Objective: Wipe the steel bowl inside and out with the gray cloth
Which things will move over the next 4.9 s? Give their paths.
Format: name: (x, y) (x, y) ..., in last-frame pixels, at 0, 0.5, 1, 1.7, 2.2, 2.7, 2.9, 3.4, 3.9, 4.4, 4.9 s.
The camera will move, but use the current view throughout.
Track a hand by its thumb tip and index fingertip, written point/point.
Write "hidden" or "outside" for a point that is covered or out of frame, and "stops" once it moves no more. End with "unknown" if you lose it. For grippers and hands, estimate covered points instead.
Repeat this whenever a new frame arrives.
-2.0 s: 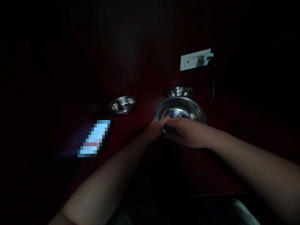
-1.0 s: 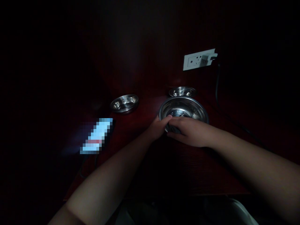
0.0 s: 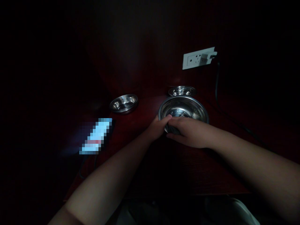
right hand: (168, 136)/(166, 130) (168, 137)/(165, 129) (168, 138)/(165, 129) (168, 137)/(164, 128) (168, 137)/(165, 128) (168, 137)/(166, 129) (168, 138)/(165, 128) (168, 138)/(164, 128) (168, 137)/(164, 128) (168, 133)/(165, 130) (169, 130)/(166, 129)

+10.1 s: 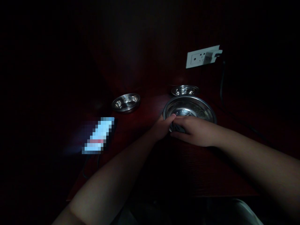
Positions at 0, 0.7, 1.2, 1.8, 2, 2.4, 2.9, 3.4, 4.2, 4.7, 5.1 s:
gray cloth: (178, 128) (178, 130) (178, 131) (177, 130) (177, 130) (178, 130) (178, 124) (178, 114) (180, 121) (181, 110) (181, 112)
right hand: (172, 135)/(169, 130) (173, 138)/(169, 129) (173, 139)/(168, 128) (173, 139)/(168, 128) (172, 138)/(169, 129) (172, 137)/(169, 129) (173, 127)/(166, 122) (180, 119)/(175, 112) (176, 122)/(176, 125) (176, 122)/(170, 116) (182, 118)/(182, 119)

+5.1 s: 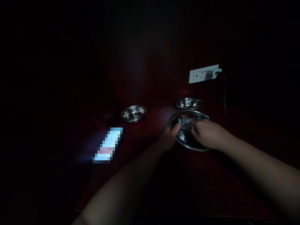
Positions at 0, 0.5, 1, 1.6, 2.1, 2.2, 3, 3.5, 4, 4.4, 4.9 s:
gray cloth: (187, 124) (185, 122) (187, 132) (187, 134) (187, 135) (187, 135) (188, 137) (188, 136) (187, 136) (187, 135) (186, 130)
right hand: (189, 129)/(189, 130) (182, 137)/(175, 136) (182, 135)/(181, 138) (182, 137)/(178, 138) (182, 138)/(176, 137) (182, 138)/(176, 137) (182, 139)/(180, 141) (182, 139)/(178, 140) (182, 139)/(179, 139) (181, 138)/(178, 138) (181, 134)/(177, 136)

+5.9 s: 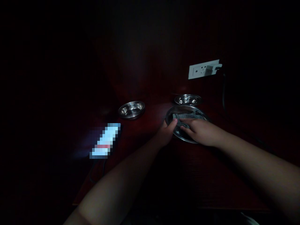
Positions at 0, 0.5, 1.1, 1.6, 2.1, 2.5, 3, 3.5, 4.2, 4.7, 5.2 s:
large steel bowl: (187, 124) (187, 123) (176, 117) (172, 115) (177, 116) (176, 115) (172, 111) (173, 112) (176, 116) stops
gray cloth: (185, 119) (183, 126) (179, 125) (198, 108) (188, 120) (206, 105) (191, 106) (191, 110) (193, 118) stops
left hand: (177, 118)/(178, 115) (175, 118)/(173, 115) (163, 113)/(161, 113) (161, 113)/(159, 111) (165, 114)/(163, 111) (163, 114)/(160, 111) (159, 113)/(156, 110) (163, 116)/(163, 112) (166, 114)/(165, 113) (165, 114)/(163, 114) (164, 116)/(163, 114)
right hand: (181, 127)/(177, 124) (178, 131)/(178, 136) (181, 129)/(183, 134) (212, 96)/(212, 107) (195, 107)/(195, 113) (213, 96)/(209, 99) (192, 108)/(194, 113) (188, 111)/(187, 117) (188, 114)/(189, 122) stops

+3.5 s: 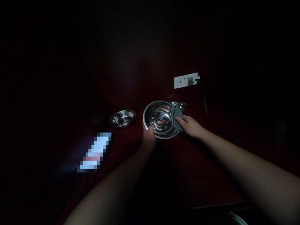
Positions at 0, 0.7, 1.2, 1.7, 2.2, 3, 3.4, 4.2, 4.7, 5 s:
gray cloth: (178, 117) (180, 124) stops

